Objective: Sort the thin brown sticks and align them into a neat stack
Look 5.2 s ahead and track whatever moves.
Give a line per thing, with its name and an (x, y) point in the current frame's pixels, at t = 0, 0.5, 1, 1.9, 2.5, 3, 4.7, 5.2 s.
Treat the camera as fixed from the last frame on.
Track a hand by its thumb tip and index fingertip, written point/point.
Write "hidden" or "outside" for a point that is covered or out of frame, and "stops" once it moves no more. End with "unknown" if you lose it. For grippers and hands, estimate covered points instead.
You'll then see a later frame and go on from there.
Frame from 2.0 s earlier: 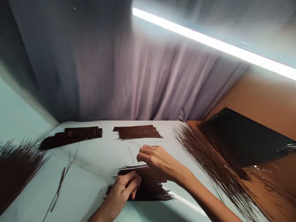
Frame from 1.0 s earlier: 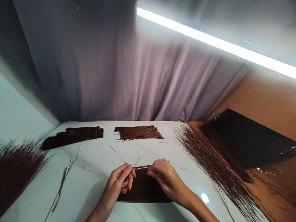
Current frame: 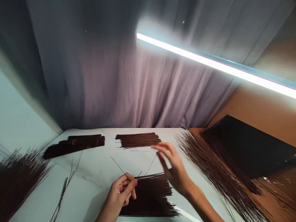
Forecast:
thin brown sticks: (124, 173) (137, 172) (144, 166) (145, 168) (144, 166) (148, 169) (133, 168) (133, 167)
left hand: (138, 178)/(135, 186) (138, 178)/(134, 187) (138, 178)/(134, 188) (138, 180)/(135, 190) (137, 179)/(133, 190) (141, 183)/(135, 194) (132, 172)/(133, 180) (132, 173)/(132, 183)
right hand: (159, 153)/(151, 146) (142, 168)/(142, 167) (156, 154)/(156, 148) (156, 154)/(155, 161) (159, 160)/(155, 161) (153, 161)/(149, 169) unknown

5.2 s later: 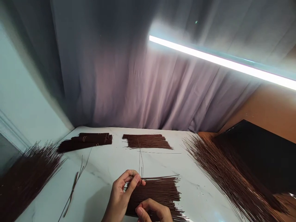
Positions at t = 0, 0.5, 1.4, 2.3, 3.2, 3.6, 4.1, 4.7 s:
thin brown stick: (159, 153) (159, 153) (154, 154) (159, 152) (132, 169) stops
left hand: (140, 173)/(140, 183) (144, 180)/(145, 180) (141, 182)/(146, 185) (146, 180)/(148, 183) (145, 176)/(146, 184) (144, 175)/(145, 186) stops

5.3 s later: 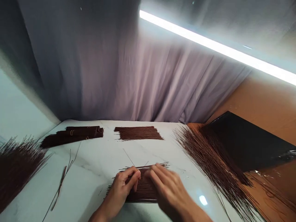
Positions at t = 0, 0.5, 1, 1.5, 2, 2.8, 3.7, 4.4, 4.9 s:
thin brown stick: (129, 159) (128, 160) (126, 158) (127, 162) (126, 166) hidden hidden (137, 156) hidden
thin brown stick: (145, 165) (137, 164) (139, 164) (136, 181) (142, 176) hidden hidden (143, 156) hidden
left hand: (141, 170)/(137, 186) (135, 169)/(131, 183) (136, 168)/(132, 183) (136, 167)/(141, 184) (139, 174)/(137, 182) (140, 173)/(135, 180) (142, 180)/(139, 189) (138, 170)/(138, 174) (137, 177)/(140, 182)
right hand: (152, 179)/(146, 180) (148, 173)/(141, 174) (146, 176)/(140, 177) (150, 174)/(151, 181) (154, 165)/(156, 170) (143, 168)/(143, 168) (161, 151)/(156, 156) (135, 186)/(135, 189) (224, 163)/(225, 166)

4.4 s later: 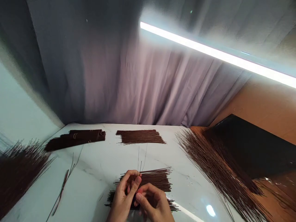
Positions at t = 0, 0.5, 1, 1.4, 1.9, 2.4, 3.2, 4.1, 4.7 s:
thin brown sticks: hidden hidden hidden hidden (153, 144) (162, 156) (143, 166) (134, 167) (134, 167)
left hand: (140, 176)/(140, 179) (139, 183)/(142, 187) (136, 180)/(140, 187) (137, 176)/(142, 180) (139, 177)/(143, 180) (136, 174)/(142, 175) (151, 183)/(151, 193) (142, 171)/(140, 180) (142, 172)/(142, 180)
right hand: (137, 192)/(137, 195) (230, 170)/(231, 172) (164, 147)/(162, 144) (148, 143)/(148, 138) (162, 145)/(160, 146) (175, 170)/(174, 171) (158, 186)/(149, 180) (154, 192)/(149, 188) (154, 193)/(151, 191)

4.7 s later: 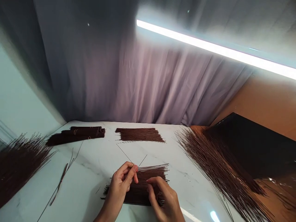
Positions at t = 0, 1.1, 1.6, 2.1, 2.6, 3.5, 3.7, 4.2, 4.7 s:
thin brown sticks: (130, 160) (129, 161) (132, 163) (131, 163) (130, 161) (130, 163) (129, 163) (126, 166) (125, 167)
left hand: (138, 165)/(138, 173) (138, 166)/(137, 175) (142, 175)/(141, 186) (139, 172)/(138, 183) (139, 173)/(137, 186) (142, 175)/(143, 190) (141, 173)/(142, 189) (145, 180)/(143, 188) (143, 178)/(139, 186)
right hand: (150, 186)/(146, 185) (149, 184)/(147, 185) (149, 183)/(148, 190) (150, 190)/(149, 199) (148, 192)/(147, 200) (155, 189)/(158, 197) (154, 191)/(157, 200) (158, 186)/(159, 193) (163, 167)/(163, 171)

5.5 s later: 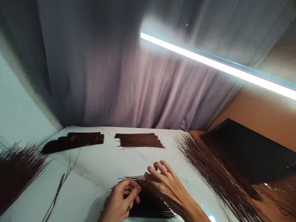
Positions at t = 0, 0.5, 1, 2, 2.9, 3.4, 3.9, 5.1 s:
thin brown sticks: (140, 171) (148, 169) (162, 177) hidden hidden hidden hidden hidden
thin brown stick: hidden hidden hidden hidden hidden hidden (144, 146) (119, 169)
left hand: (143, 183)/(139, 191) (143, 185)/(139, 194) (150, 195)/(146, 206) (141, 187)/(144, 184) (136, 187)/(141, 183) unknown
right hand: (148, 178)/(148, 179) (173, 178)/(171, 180) (163, 177)/(159, 186) (183, 179)/(182, 183) (145, 144)/(145, 139) (147, 144)/(148, 142) (159, 146)/(156, 147) (150, 192)/(145, 193)

